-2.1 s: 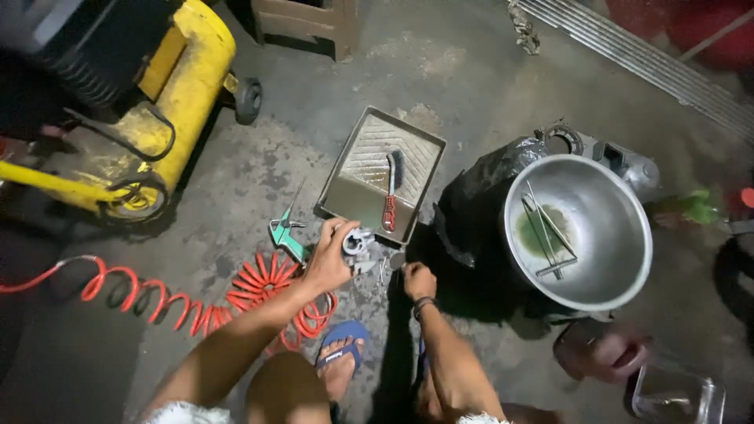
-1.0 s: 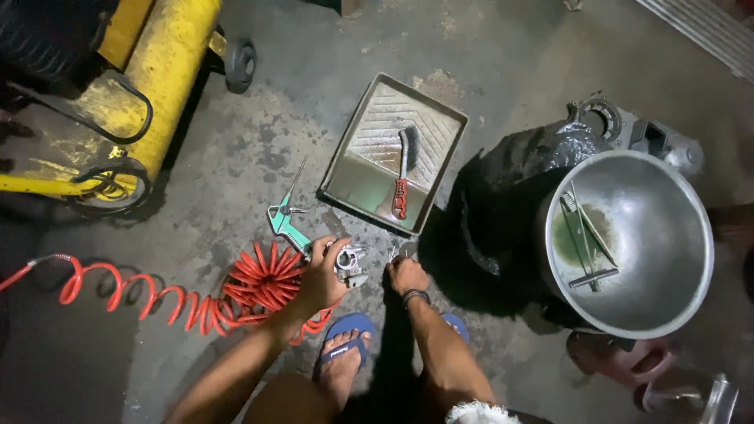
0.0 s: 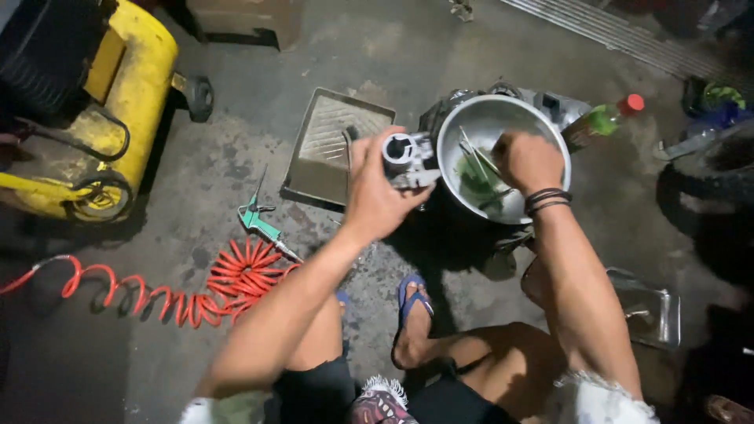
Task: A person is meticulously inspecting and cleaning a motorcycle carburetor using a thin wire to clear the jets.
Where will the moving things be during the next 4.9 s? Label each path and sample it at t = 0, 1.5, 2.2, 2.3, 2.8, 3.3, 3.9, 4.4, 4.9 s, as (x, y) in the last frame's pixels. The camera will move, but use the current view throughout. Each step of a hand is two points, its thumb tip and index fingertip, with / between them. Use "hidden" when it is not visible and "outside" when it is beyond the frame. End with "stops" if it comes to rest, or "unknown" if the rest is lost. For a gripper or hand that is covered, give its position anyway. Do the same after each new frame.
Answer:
silver motorcycle carburetor: (406, 159) (431, 180) (428, 183) (430, 181) (433, 178) (430, 181) (435, 225) (386, 258) (379, 259)
thin white cleaning stick: hidden (514, 160) (557, 133) (566, 127) (529, 143) (494, 158) (497, 195) (405, 236) hidden
left hand: (431, 189)/(400, 126) (451, 204)/(428, 151) (448, 206)/(427, 150) (451, 207)/(428, 150) (448, 207)/(429, 150) (443, 208)/(429, 147) (439, 246)/(450, 188) (401, 283)/(395, 221) (374, 278)/(387, 225)
right hand: (508, 146)/(510, 158) (500, 153)/(503, 156) (515, 138)/(523, 147) (549, 113)/(548, 127) (502, 150)/(495, 154) (507, 162)/(504, 152) (503, 195)/(503, 185) (432, 240)/(418, 239) (404, 260)/(395, 241)

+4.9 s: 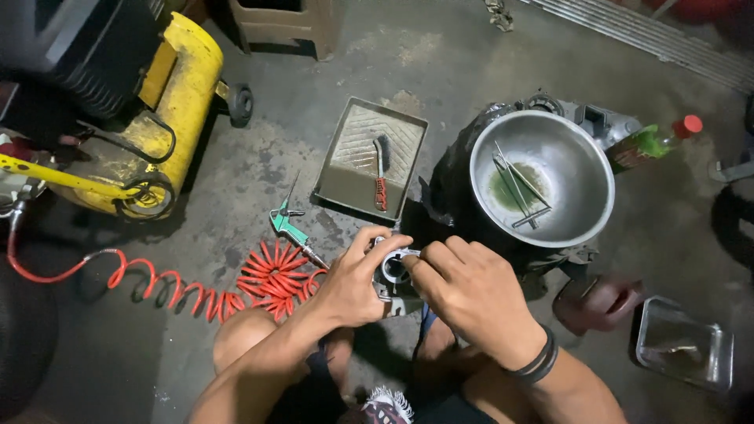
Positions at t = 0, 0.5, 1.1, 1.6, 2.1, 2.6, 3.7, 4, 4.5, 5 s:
silver motorcycle carburetor: (397, 272) (396, 272) (396, 272) (398, 273) (395, 272) (405, 279) (414, 218) stops
thin white cleaning stick: hidden hidden hidden hidden hidden (416, 271) (428, 214) (424, 217) (422, 214) hidden
left hand: (391, 291)/(406, 239) (389, 291)/(407, 241) (404, 297)/(409, 242) (401, 293)/(408, 239) (401, 302)/(413, 237) (420, 310)/(421, 246) (425, 239)/(425, 191) (430, 243)/(423, 192) stops
right hand: (420, 275)/(411, 255) (412, 295)/(414, 280) (411, 291)/(419, 281) (412, 280)/(417, 271) (404, 283)/(407, 281) (430, 285)/(420, 273) (439, 213)/(438, 215) (435, 219)/(432, 219) (433, 216)/(429, 215) (425, 225)/(421, 223)

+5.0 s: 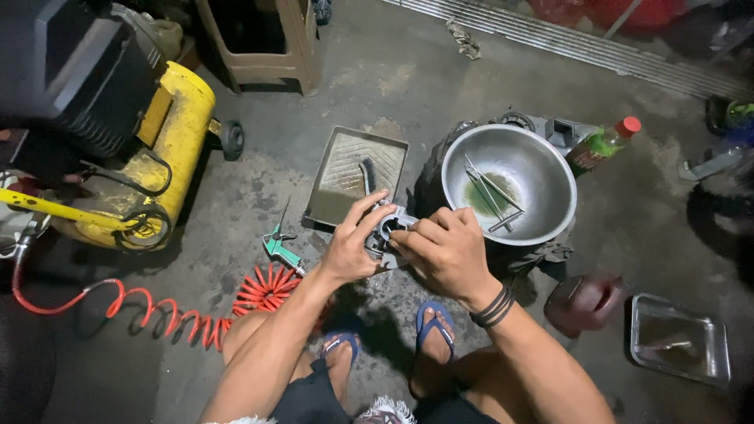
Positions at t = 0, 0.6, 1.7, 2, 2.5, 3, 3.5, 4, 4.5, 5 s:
silver motorcycle carburetor: (389, 232) (388, 230) (398, 168) (390, 169) (384, 172) (384, 174) (381, 172) (384, 169) (382, 162) (380, 158)
left hand: (407, 259)/(395, 206) (406, 256)/(396, 204) (411, 186)/(398, 144) (405, 188)/(393, 145) (407, 191)/(388, 147) (408, 193)/(388, 149) (400, 186)/(381, 147) (400, 182)/(382, 147) (394, 174)/(377, 144) (397, 175)/(374, 143)
right hand: (398, 237)/(395, 236) (405, 229)/(399, 226) (407, 167)/(404, 165) (405, 165)/(402, 163) (394, 169)/(395, 169) (395, 174)/(392, 175) (387, 180)/(385, 178) (394, 176)/(391, 172) (388, 175)/(387, 171) (386, 177)/(386, 177)

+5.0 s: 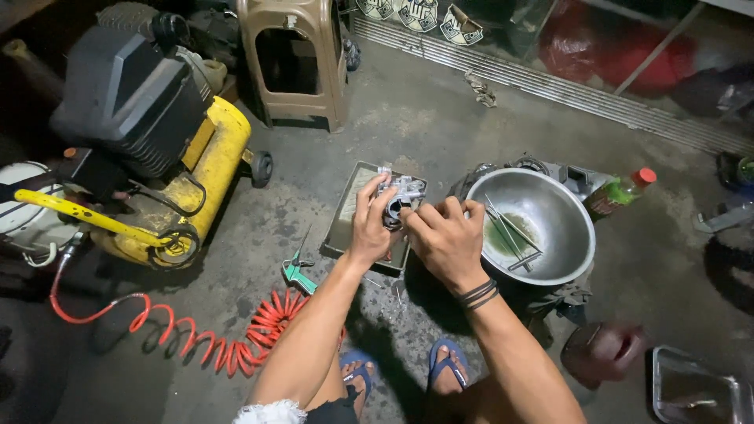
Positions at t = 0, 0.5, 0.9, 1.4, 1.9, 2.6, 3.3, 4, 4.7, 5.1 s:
silver motorcycle carburetor: (402, 199) (400, 198) (399, 198) (401, 204) (404, 212) (407, 215) (408, 214) (414, 221) (382, 201) (366, 202)
thin white cleaning stick: hidden hidden hidden (463, 187) (500, 222) (505, 231) (479, 226) (433, 218) (393, 211) (389, 214)
left hand: (416, 215)/(397, 185) (409, 212)/(397, 185) (414, 214)/(397, 185) (418, 217)/(393, 184) (421, 222)/(399, 188) (423, 225)/(401, 191) (421, 222)/(403, 190) (426, 234)/(412, 195) (396, 212)/(378, 183) (382, 217)/(361, 187)
right hand: (408, 217)/(408, 217) (403, 219)/(407, 221) (399, 219)/(409, 221) (476, 190)/(477, 189) (509, 229)/(509, 224) (508, 245)/(511, 236) (518, 240)/(519, 237) (451, 221)/(448, 215) (396, 213)/(403, 218) (377, 220)/(382, 219)

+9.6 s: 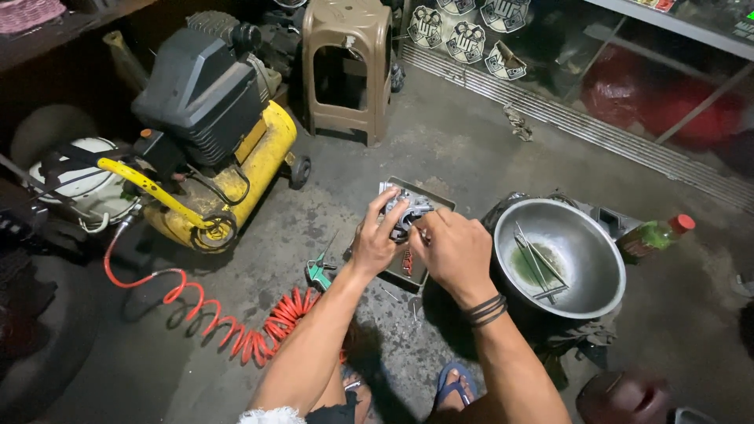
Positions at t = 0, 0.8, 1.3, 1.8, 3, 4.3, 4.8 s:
right hand: (413, 229)/(423, 231) (419, 222)/(415, 215) (412, 225)/(415, 223) stops

